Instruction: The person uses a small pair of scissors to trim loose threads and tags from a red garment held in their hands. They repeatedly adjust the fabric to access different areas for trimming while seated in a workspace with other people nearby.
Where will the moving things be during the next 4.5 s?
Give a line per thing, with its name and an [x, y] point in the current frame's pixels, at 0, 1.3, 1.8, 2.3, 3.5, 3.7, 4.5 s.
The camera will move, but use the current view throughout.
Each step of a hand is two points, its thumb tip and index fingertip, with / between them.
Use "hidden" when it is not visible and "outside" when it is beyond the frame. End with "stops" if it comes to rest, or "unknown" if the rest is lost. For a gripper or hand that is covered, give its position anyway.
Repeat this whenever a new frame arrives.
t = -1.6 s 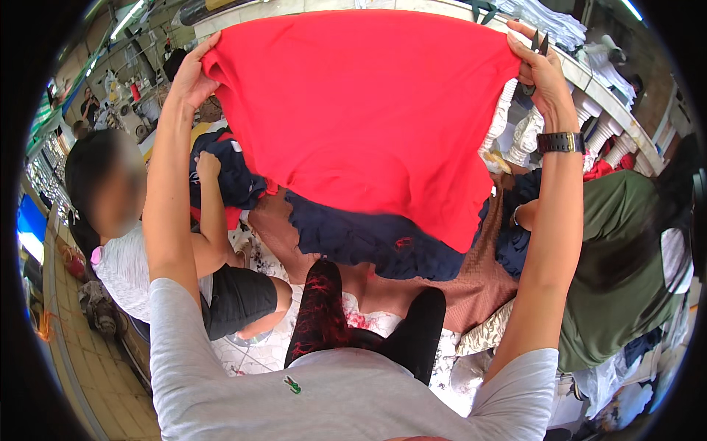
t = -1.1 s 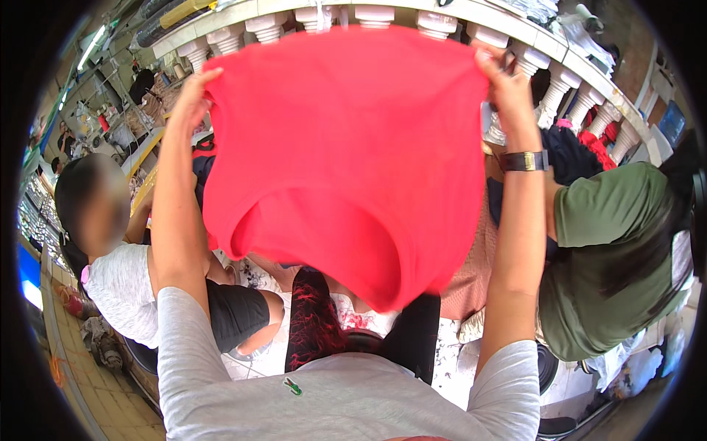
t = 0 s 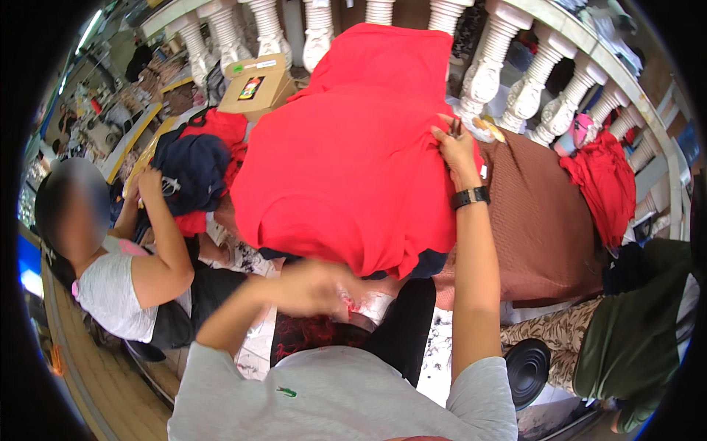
red T-shirt with small black label: [348, 182] [380, 47] [380, 83] [357, 163] [351, 160] [348, 165] [344, 176]
small black thread snips: [455, 129] outside [463, 114] [444, 204] [475, 129] [463, 167] [375, 238]
left hand: [343, 325]/[358, 317] [258, 5]/outside [335, 101]/[324, 90] [298, 189]/[296, 174] [300, 195]/[295, 159] [302, 209]/[296, 191] [345, 217]/[346, 209]
right hand: [430, 127]/[436, 116] outside [444, 116]/[454, 118] [416, 205]/[426, 187] [457, 122]/[462, 119] [432, 166]/[439, 165] [354, 226]/[359, 227]

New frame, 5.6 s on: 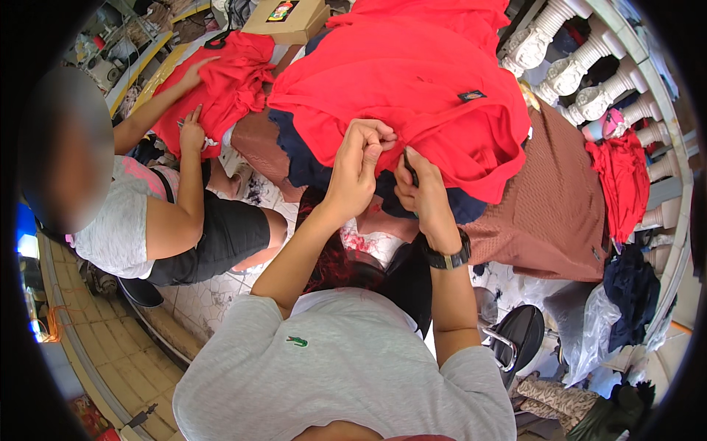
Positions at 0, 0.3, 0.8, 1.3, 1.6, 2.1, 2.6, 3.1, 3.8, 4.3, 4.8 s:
small black thread snips: [411, 169] [422, 163] [407, 167] [403, 165] [443, 161] [443, 152] [437, 156] [402, 176] [403, 181] [420, 178] [415, 164]
left hand: [384, 145]/[382, 143] [406, 149]/[395, 131] [392, 142]/[388, 143] [396, 154]/[392, 153] [387, 175]/[382, 160] [391, 157]/[390, 152] [394, 147]/[391, 146] [391, 159]/[385, 159] [380, 157]/[376, 158] [374, 191]/[370, 182] [371, 131]/[368, 124]
right hand: [416, 146]/[401, 177] [428, 133]/[411, 157] [416, 149]/[397, 180] [401, 142]/[399, 175] [419, 144]/[418, 167] [418, 144]/[414, 155] [415, 144]/[409, 161] [408, 160]/[395, 192] [411, 166]/[391, 189] [419, 163]/[412, 194] [396, 157]/[402, 147]

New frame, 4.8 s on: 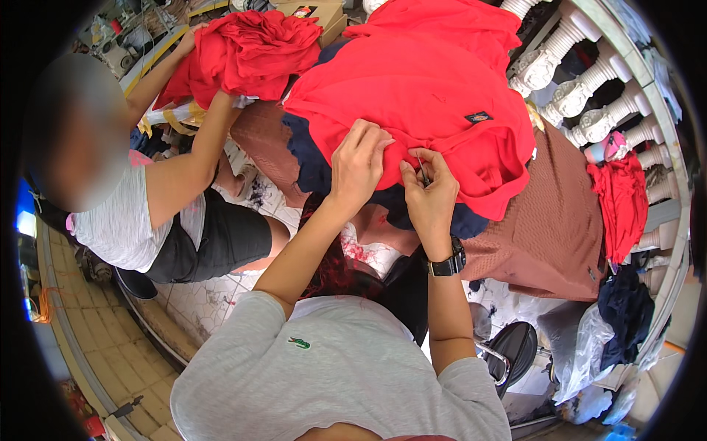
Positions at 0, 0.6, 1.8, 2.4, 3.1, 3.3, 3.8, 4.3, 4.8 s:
small black thread snips: [424, 173] [424, 177] [428, 171] [387, 160] [406, 170] [462, 167] [447, 164] [434, 155] [432, 157]
left hand: [385, 138]/[382, 131] [376, 132]/[372, 135] [375, 136]/[371, 135] [371, 141]/[369, 143] [367, 175]/[362, 177] [366, 169]/[360, 157] [399, 149]/[400, 138] [400, 149]/[393, 135] [395, 137]/[393, 137]
right hand: [407, 165]/[413, 156] [405, 171]/[412, 158] [411, 163]/[420, 154] [394, 152]/[381, 173] [408, 150]/[404, 180] [442, 157]/[445, 161] [427, 157]/[425, 139] [411, 141]/[415, 138] [413, 147]/[414, 137]

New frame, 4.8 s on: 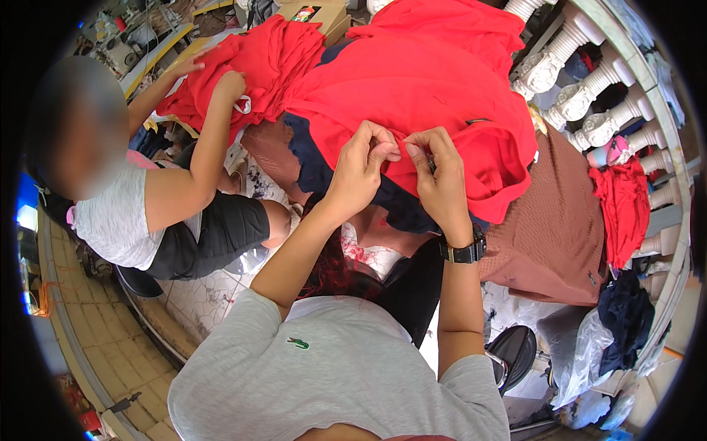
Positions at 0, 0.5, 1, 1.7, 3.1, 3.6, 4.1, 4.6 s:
small black thread snips: [431, 162] [439, 171] [394, 176] [442, 165] [446, 145] [444, 152] [412, 172] [441, 168]
left hand: [395, 142]/[392, 142] [392, 140]/[388, 146] [390, 146]/[387, 153] [383, 150]/[376, 134] [404, 142]/[398, 139] [402, 136]/[398, 140] [406, 137]/[401, 148] [380, 149]/[378, 130]
right hand: [412, 152]/[413, 142] [424, 155]/[419, 157] [403, 156]/[389, 182] [423, 150]/[419, 159] [419, 136]/[419, 134] [421, 142]/[420, 140] [425, 153]/[402, 179] [453, 140]/[428, 163]

